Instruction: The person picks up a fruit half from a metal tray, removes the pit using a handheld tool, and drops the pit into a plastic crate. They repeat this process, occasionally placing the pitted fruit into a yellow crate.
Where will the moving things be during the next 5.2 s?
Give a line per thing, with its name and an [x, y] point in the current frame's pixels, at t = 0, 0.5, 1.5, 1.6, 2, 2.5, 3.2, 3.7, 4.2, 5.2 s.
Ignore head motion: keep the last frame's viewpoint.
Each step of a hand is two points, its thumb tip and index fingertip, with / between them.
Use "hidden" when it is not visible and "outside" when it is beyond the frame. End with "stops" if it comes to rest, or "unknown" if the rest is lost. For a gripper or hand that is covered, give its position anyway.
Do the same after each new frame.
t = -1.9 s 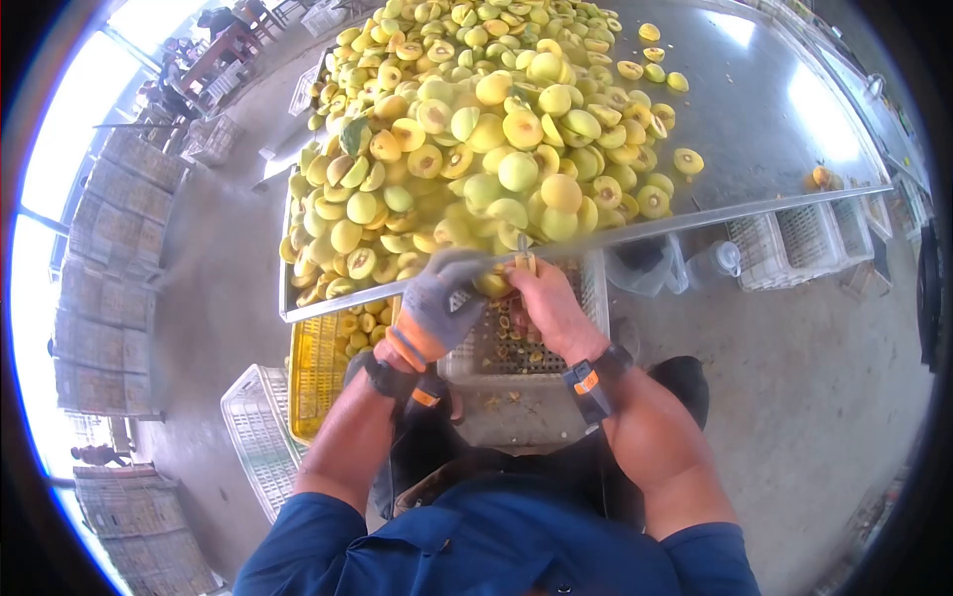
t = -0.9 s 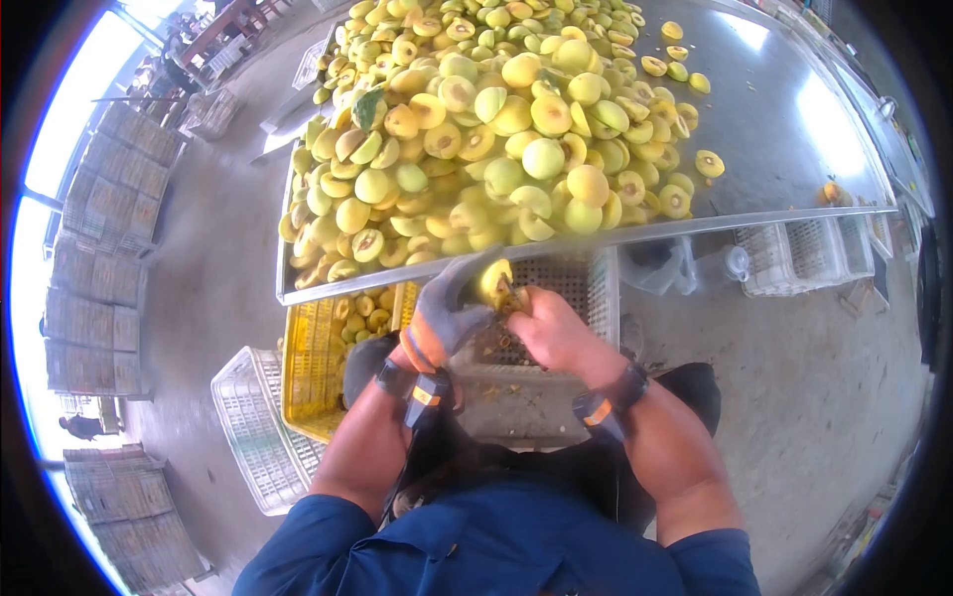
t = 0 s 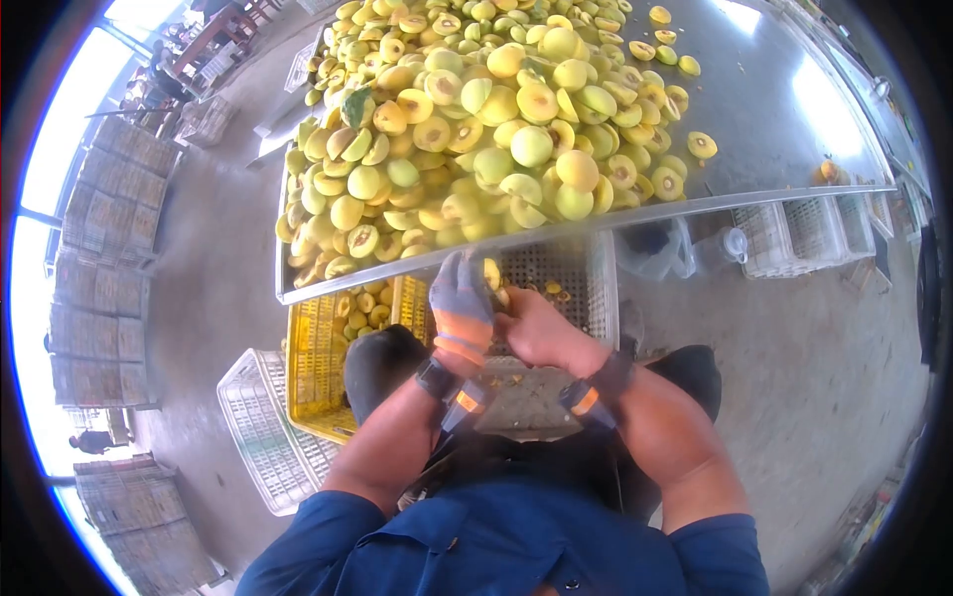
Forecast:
pitting tool with wooden handle: [502, 298] [497, 316] [505, 287] [509, 276] [512, 266] [505, 274] [497, 287] [499, 297] [503, 306] [511, 289]
yellow peach half: hidden hidden hidden [464, 200] [486, 243] [485, 253] [483, 264] [486, 270] [424, 262] hidden
left hand: [475, 278]/[473, 247] [491, 280]/[499, 259] [466, 216]/[478, 179] [462, 218]/[463, 180] [477, 250]/[477, 221] [483, 261]/[472, 239] [478, 257]/[478, 233] [481, 262]/[481, 242] [412, 238]/[416, 236] [453, 261]/[461, 225]
right hand: [493, 314]/[496, 315] [486, 342]/[498, 350] [497, 308]/[502, 312] [499, 294]/[498, 292] [501, 285]/[502, 273] [497, 292]/[493, 298] [488, 310]/[483, 306] [485, 321]/[484, 333] [488, 335]/[497, 343] [500, 301]/[507, 323]

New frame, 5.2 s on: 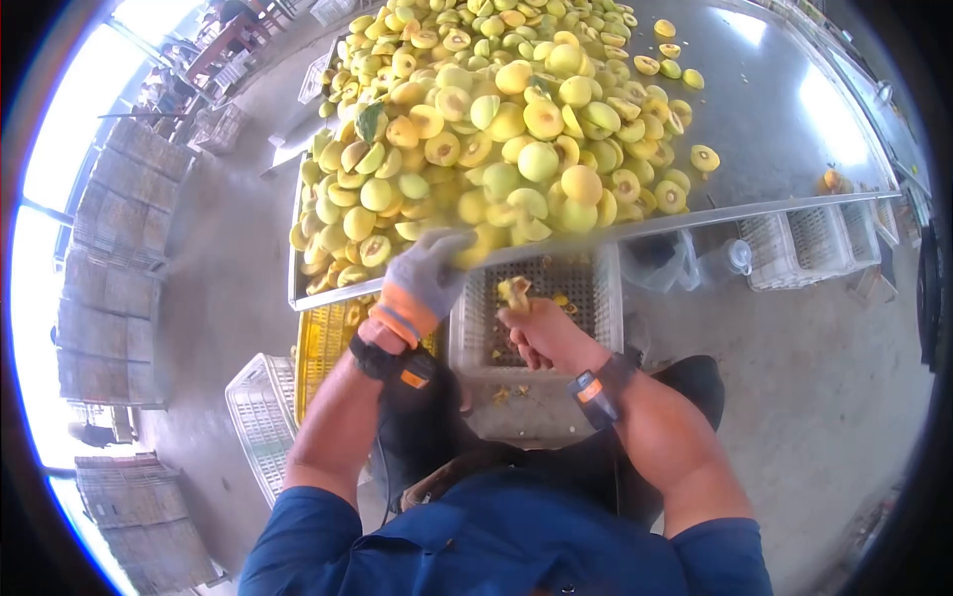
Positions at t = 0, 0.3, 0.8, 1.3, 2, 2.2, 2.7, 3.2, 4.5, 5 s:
pitting tool with wooden handle: [517, 299] [529, 277] [540, 302] [517, 300] [489, 324] [487, 328] [520, 314] [521, 295] stops
yellow peach half: [472, 249] [503, 297] [499, 296] [498, 284] [490, 302] [484, 296] hidden hidden hidden hidden
left hand: [461, 271]/[470, 237] [487, 318]/[498, 290] [493, 302]/[486, 275] [498, 292]/[485, 268] [479, 295]/[483, 266] [475, 291]/[481, 269] [395, 272]/[380, 251] [495, 227]/[473, 211] [482, 260]/[492, 251] [486, 267]/[490, 249]
right hand: [506, 311]/[513, 332] [519, 286]/[509, 306] [527, 301]/[529, 326] [508, 315]/[514, 315] [478, 342]/[488, 361] [475, 345]/[492, 363] [509, 329]/[521, 343] [508, 309]/[515, 316] [497, 321]/[500, 333] [503, 315]/[500, 319]

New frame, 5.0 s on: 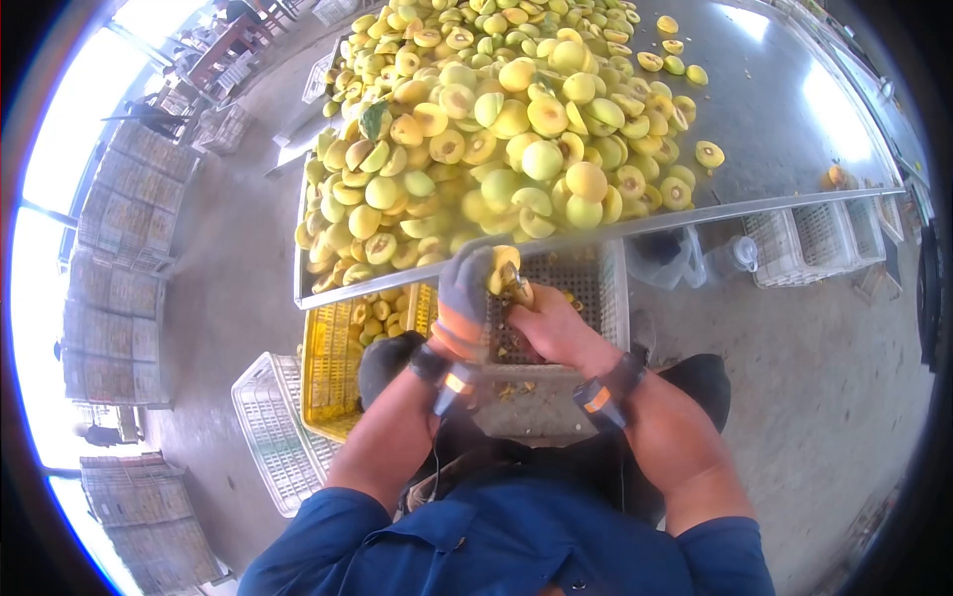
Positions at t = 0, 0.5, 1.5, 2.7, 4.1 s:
pitting tool with wooden handle: [520, 291] [517, 302] [518, 305] [529, 271] [511, 291]
yellow peach half: hidden hidden hidden [506, 252] [498, 271]
left hand: [492, 264]/[496, 246] [499, 262]/[495, 241] [474, 217]/[468, 173] [489, 246]/[499, 226] [486, 255]/[482, 232]
right hand: [508, 312]/[506, 316] [504, 320]/[508, 327] [507, 327]/[511, 333] [519, 289]/[515, 282] [507, 313]/[506, 305]

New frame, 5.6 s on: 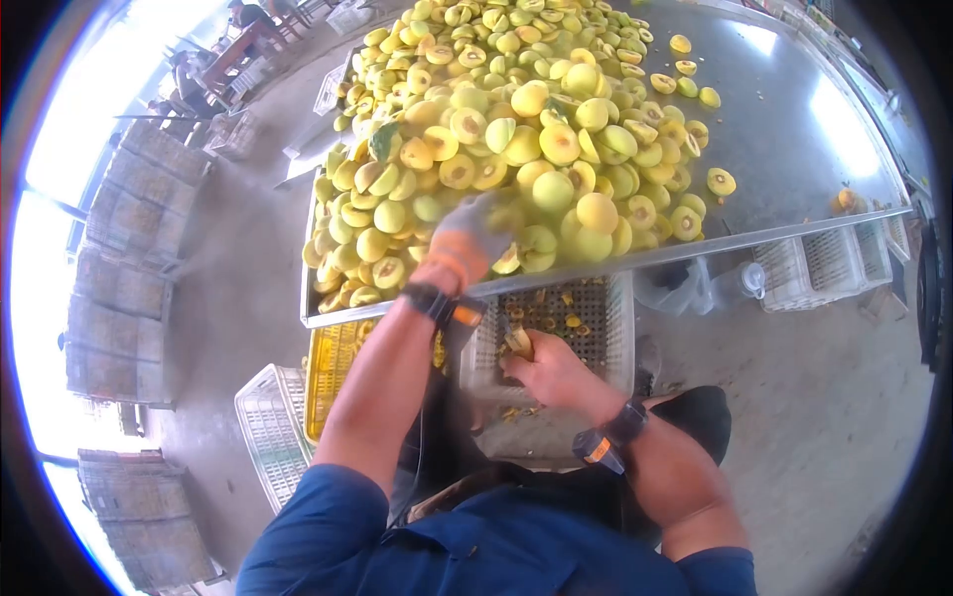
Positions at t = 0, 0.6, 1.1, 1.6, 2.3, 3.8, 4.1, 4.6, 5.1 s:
pitting tool with wooden handle: [518, 341] [537, 299] [529, 302] [529, 308] [517, 309] [501, 340] [500, 352] [509, 358] [512, 342]
yellow peach half: hidden hidden [488, 265] [508, 284] [497, 293] [500, 310] [498, 321] [477, 311] hidden
left hand: [504, 231]/[498, 195] [512, 256]/[493, 226] [480, 273]/[481, 249] [511, 293]/[494, 274] [495, 291]/[492, 266] [507, 303]/[502, 279] [509, 307]/[502, 285] [453, 281]/[460, 274] [382, 294]/[368, 277]
right hand: [506, 360]/[510, 359] [527, 318]/[537, 308] [520, 322]/[525, 311] [517, 329]/[518, 317] [510, 330]/[513, 314] [487, 363]/[493, 378] [487, 374]/[485, 370] [498, 379]/[501, 366] [506, 365]/[517, 361]

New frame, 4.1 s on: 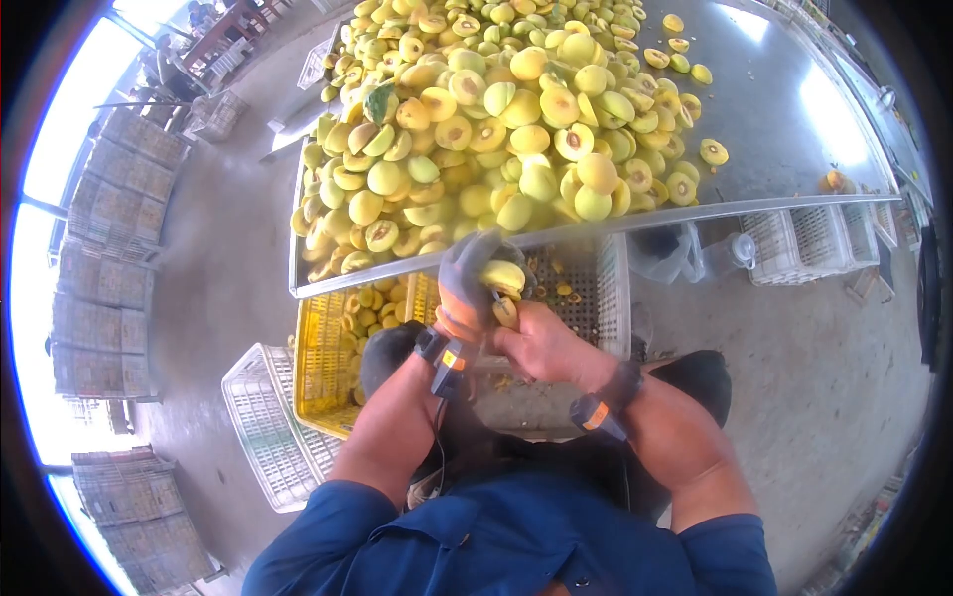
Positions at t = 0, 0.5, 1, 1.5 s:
pitting tool with wooden handle: [505, 310] [513, 316] [514, 302] [550, 251]
yellow peach half: [502, 277] [478, 269] hidden hidden
left hand: [513, 262]/[506, 240] [455, 237]/[461, 231] [377, 255]/[363, 239] [497, 221]/[499, 192]
right hand: [492, 332]/[489, 330] [503, 338]/[504, 326] [509, 324]/[519, 321] [535, 275]/[534, 270]

